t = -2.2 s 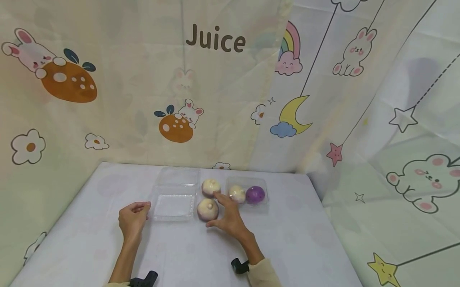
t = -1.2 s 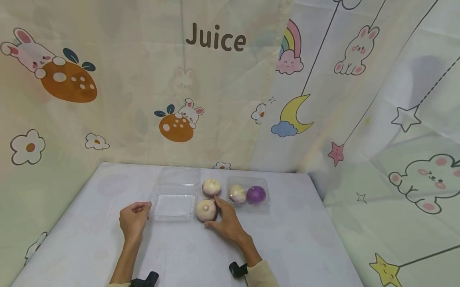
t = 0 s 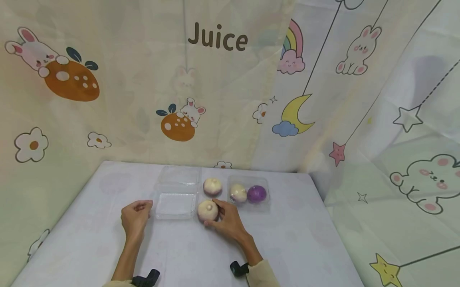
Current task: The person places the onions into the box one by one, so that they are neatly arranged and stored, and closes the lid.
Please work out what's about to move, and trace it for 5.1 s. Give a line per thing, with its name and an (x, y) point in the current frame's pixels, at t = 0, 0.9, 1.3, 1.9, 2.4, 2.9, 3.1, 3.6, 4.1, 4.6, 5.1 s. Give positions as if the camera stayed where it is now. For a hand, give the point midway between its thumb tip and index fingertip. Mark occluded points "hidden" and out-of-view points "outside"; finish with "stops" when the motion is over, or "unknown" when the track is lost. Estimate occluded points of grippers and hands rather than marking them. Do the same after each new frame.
white and purple onion: (208, 211) (208, 213) (209, 213) (209, 211) (206, 208) (202, 206) (202, 207) (199, 206) (197, 205) (195, 203) (192, 202)
right hand: (209, 212) (210, 214) (210, 215) (209, 213) (207, 210) (204, 209) (203, 208) (200, 207) (200, 206) (196, 206) (194, 203)

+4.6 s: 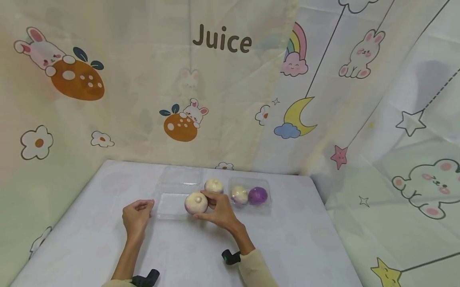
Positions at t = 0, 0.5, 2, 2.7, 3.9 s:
white and purple onion: (196, 203) (193, 202) (185, 201) (182, 200) (175, 201)
right hand: (197, 206) (195, 203) (186, 202) (182, 201) (177, 202)

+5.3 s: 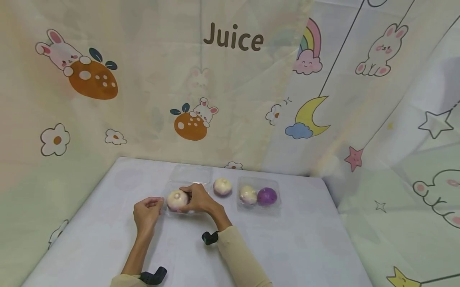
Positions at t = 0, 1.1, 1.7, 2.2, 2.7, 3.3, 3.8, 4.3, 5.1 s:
right hand: (178, 200) (177, 203) (177, 202) (176, 202) (179, 201) (182, 198) (189, 192) (196, 189) (212, 183)

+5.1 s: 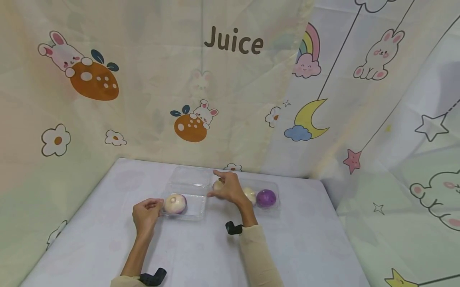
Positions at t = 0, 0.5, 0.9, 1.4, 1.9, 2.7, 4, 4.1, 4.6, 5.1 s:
right hand: (211, 184) (219, 181) (223, 183) (223, 185) (222, 192) (221, 193) (223, 188) (223, 188) (221, 191) (218, 192)

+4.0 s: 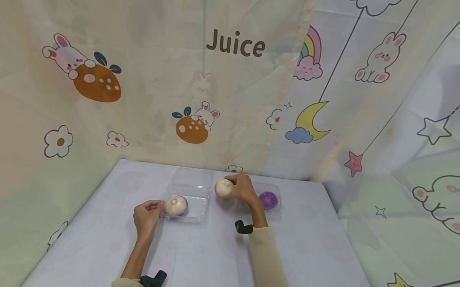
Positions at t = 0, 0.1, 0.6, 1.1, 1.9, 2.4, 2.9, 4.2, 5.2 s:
white and purple onion: (224, 188) (224, 189) (222, 191) (220, 192) (211, 196) (206, 197) (202, 199) (195, 203) (195, 205)
right hand: (224, 190) (224, 190) (222, 193) (219, 194) (210, 198) (205, 198) (200, 200) (194, 207) (196, 210)

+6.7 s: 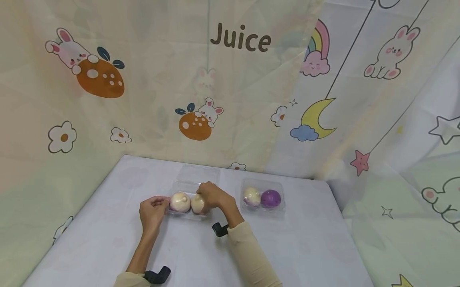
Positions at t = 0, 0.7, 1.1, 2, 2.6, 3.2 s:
right hand: (199, 207) (200, 204) (200, 203) (198, 193) (213, 177) (219, 177)

